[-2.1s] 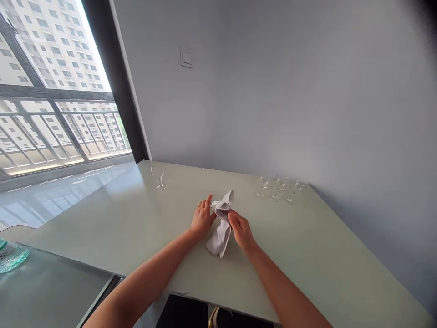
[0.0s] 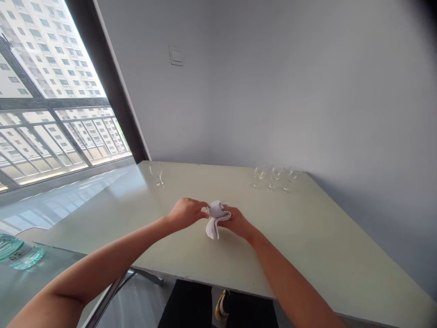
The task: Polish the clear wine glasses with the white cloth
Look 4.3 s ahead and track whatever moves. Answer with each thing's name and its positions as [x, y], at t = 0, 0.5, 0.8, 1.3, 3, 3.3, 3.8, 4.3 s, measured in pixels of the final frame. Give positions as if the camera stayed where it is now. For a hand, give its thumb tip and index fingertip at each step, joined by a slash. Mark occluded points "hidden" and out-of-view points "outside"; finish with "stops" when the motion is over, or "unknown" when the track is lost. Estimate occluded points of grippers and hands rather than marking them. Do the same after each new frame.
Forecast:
white cloth: [216, 218] [229, 194] [217, 201] [226, 202] [217, 206] [226, 203] [216, 223] [220, 233]
clear wine glass: [210, 211] [207, 200] [209, 204] [218, 199] [206, 194] [204, 190] [201, 188] [217, 190]
left hand: [208, 214]/[207, 209] [201, 207]/[197, 209] [206, 214]/[202, 217] [215, 204]/[214, 195] [210, 189]/[213, 196] [204, 186]/[210, 189] [206, 188]/[197, 182] [220, 197]/[211, 185]
right hand: [217, 222]/[216, 221] [230, 208]/[221, 200] [214, 218]/[208, 206] [234, 196]/[227, 197] [218, 217]/[213, 218] [229, 200]/[227, 198] [217, 209]/[217, 217] [223, 197]/[222, 198]

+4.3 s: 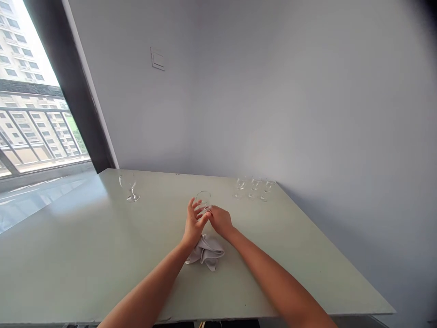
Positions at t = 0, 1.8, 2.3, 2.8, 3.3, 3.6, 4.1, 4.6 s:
white cloth: [207, 252] [207, 252] [199, 253] [220, 227] [210, 227] [204, 233] [204, 239] [205, 234]
clear wine glass: [203, 204] [232, 188] stops
clear wine glass: [129, 189] [128, 190] [145, 195] [189, 207] [195, 217] [196, 221] [200, 225] [201, 223]
left hand: [208, 212]/[196, 199] [142, 192]/[127, 188] [157, 194]/[152, 195] [194, 213]/[187, 208] [198, 222]/[194, 209] [199, 223]/[196, 210] [199, 226]/[201, 214] [197, 225]/[201, 216]
right hand: [208, 211]/[206, 212] [234, 224]/[233, 225] [201, 252]/[199, 244] [225, 210]/[225, 206] [220, 213]/[214, 214] [207, 229]/[201, 219] [203, 239]/[199, 232] [203, 235]/[202, 232]

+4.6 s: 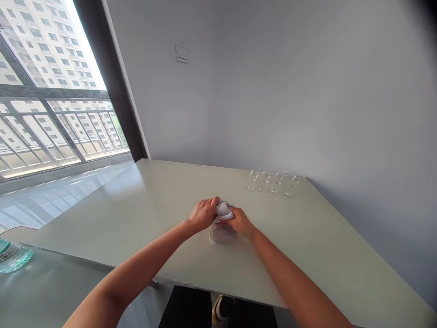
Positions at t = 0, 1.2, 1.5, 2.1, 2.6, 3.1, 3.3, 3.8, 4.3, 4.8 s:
white cloth: [223, 220] [231, 231] [231, 231] [253, 206] [222, 213] [230, 200] [230, 191] [231, 202] [226, 215] [220, 212]
clear wine glass: [218, 209] [227, 212] [225, 218] [220, 206] [216, 216] [223, 202] [225, 192] [233, 191] [218, 194] [209, 195]
left hand: [215, 212]/[219, 204] [220, 215]/[224, 207] [219, 222]/[219, 220] [213, 214]/[213, 220] [211, 222]/[209, 227] [217, 211]/[219, 201] [216, 200]/[219, 189] [234, 206]/[232, 194] [224, 195]/[224, 197] [217, 193]/[213, 196]
right hand: [220, 220]/[219, 218] [237, 216]/[235, 221] [234, 240]/[228, 238] [259, 213]/[251, 199] [224, 221]/[216, 220] [238, 192]/[236, 194] [241, 186]/[229, 185] [234, 195]/[227, 197] [229, 201]/[226, 207] [221, 212]/[218, 217]

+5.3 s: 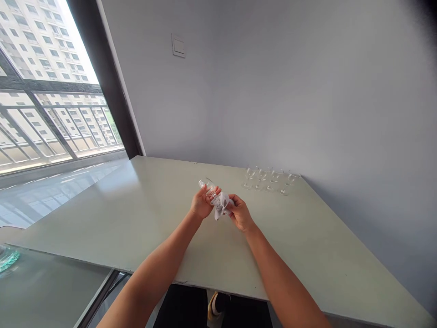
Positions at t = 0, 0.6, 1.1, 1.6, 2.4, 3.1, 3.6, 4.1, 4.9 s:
white cloth: [221, 203] [214, 216] [217, 226] [217, 226] [217, 226] [217, 226] [215, 225] [211, 224] [210, 222]
clear wine glass: [208, 189] [200, 186] [214, 196] [218, 199] [224, 194] [236, 177] [234, 177] [234, 177] [190, 174]
left hand: [207, 185]/[211, 188] [210, 191]/[195, 180] [223, 203]/[209, 187] [227, 207]/[215, 190] [229, 208]/[217, 186] [217, 198]/[207, 186] [213, 198]/[208, 189] [229, 188]/[226, 183] [195, 179]/[193, 179]
right hand: [225, 203]/[225, 200] [216, 210]/[215, 214] [221, 207]/[219, 201] [223, 209]/[217, 207] [220, 205]/[216, 203] [233, 182]/[231, 184] [214, 219]/[213, 209] [213, 233]/[210, 217] [214, 229]/[211, 217]

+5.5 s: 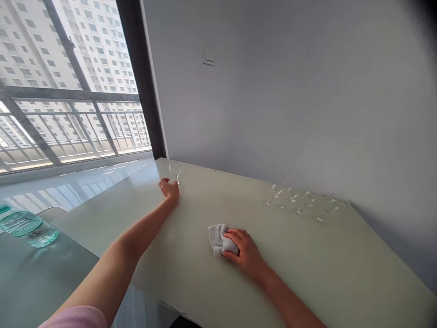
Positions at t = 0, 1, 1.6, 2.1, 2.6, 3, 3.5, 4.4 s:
white cloth: [221, 241] [226, 243] [224, 244] [225, 244] [227, 245] [228, 246] [222, 247] [225, 254]
clear wine glass: [274, 195] [238, 193] [172, 184] [170, 180] stops
clear wine glass: [301, 202] [301, 202] [301, 202] [301, 202] [294, 201] [256, 200] [175, 195] [164, 188]
left hand: [177, 182]/[174, 179] [240, 199]/[239, 196] [176, 187]/[174, 185] [244, 199]/[244, 195] [297, 206]/[292, 200] [260, 203]/[258, 200] [184, 196]/[182, 195] [161, 200]/[158, 192]

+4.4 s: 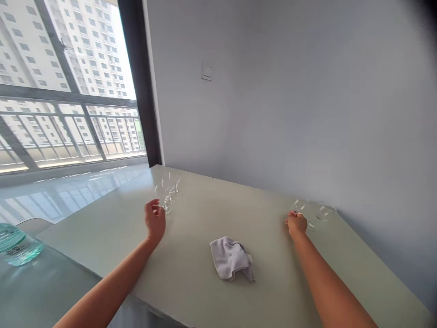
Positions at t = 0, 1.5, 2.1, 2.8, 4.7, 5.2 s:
white cloth: [231, 259] [231, 259] [231, 259] [231, 259] [225, 200] [326, 223]
clear wine glass: [320, 216] [321, 218] [301, 214] [198, 238] [140, 218] [140, 218]
left hand: [162, 208]/[159, 200] [161, 209]/[162, 212] [156, 217]/[157, 208] [201, 247]/[200, 244] unknown

